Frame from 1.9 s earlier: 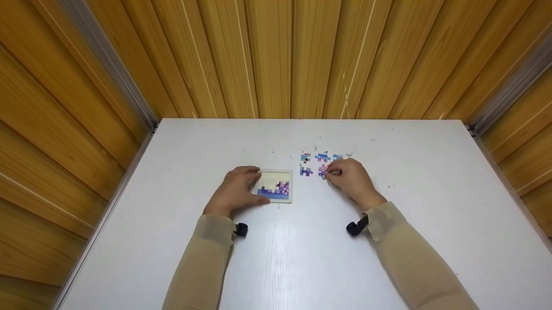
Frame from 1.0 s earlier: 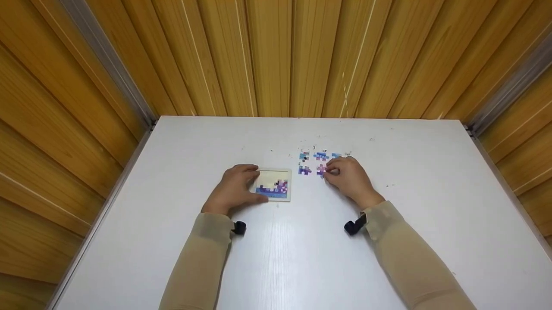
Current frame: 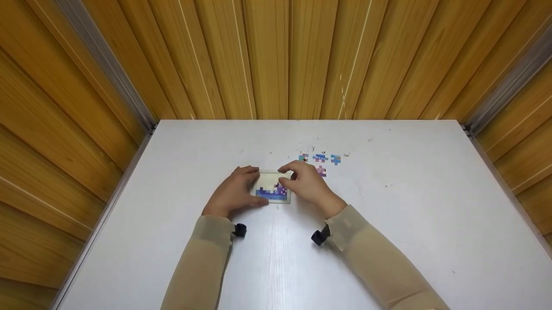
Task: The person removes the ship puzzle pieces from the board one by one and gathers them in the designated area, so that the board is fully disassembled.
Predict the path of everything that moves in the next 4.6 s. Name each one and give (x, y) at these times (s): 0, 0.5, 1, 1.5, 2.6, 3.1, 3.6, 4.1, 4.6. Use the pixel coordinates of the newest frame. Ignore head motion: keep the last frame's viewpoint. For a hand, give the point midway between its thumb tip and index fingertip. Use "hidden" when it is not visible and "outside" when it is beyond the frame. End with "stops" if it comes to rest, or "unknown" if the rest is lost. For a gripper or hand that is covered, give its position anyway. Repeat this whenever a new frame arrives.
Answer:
purple and pink puzzle edge piece: (281, 187) (281, 187) (281, 188) (280, 186) (281, 187) (280, 185) (284, 183) (309, 173) (333, 164)
right hand: (284, 178) (281, 192) (282, 190) (281, 190) (286, 189) (285, 188) (291, 189) (318, 180) (341, 171)

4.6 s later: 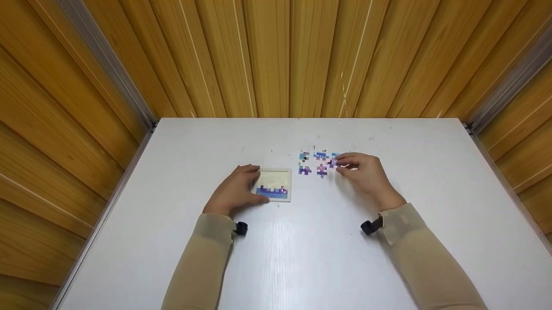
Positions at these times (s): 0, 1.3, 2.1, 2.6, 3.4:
purple and pink puzzle edge piece: (334, 163) (340, 172) (338, 171) (337, 172) hidden
right hand: (341, 169) (347, 176) (346, 175) (345, 175) (320, 167)

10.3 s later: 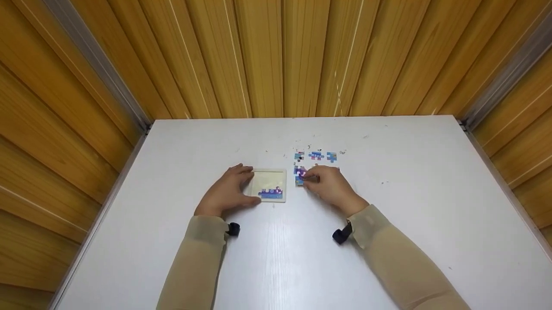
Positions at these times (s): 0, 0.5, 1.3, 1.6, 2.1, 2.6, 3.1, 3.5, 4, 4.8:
right hand: (308, 185) (308, 186) (307, 189) (307, 189) (308, 188) (306, 188) (282, 184) (266, 186) (268, 195) (269, 196)

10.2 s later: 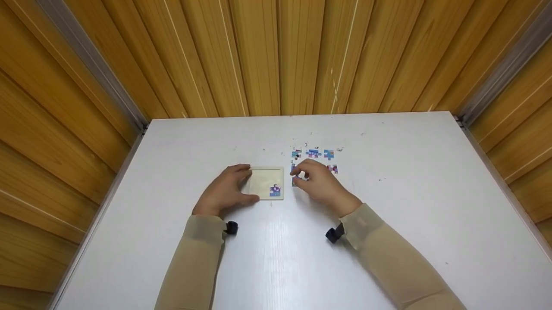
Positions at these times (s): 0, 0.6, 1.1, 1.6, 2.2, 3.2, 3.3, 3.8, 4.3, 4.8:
blue and pink puzzle corner piece: (275, 191) (275, 191) (274, 190) (275, 191) (274, 193) (274, 192) (275, 192) (275, 190) (287, 184) (318, 175)
right hand: (297, 180) (276, 185) (276, 191) (277, 192) (276, 193) (277, 193) (277, 193) (278, 193) (289, 185) (319, 176)

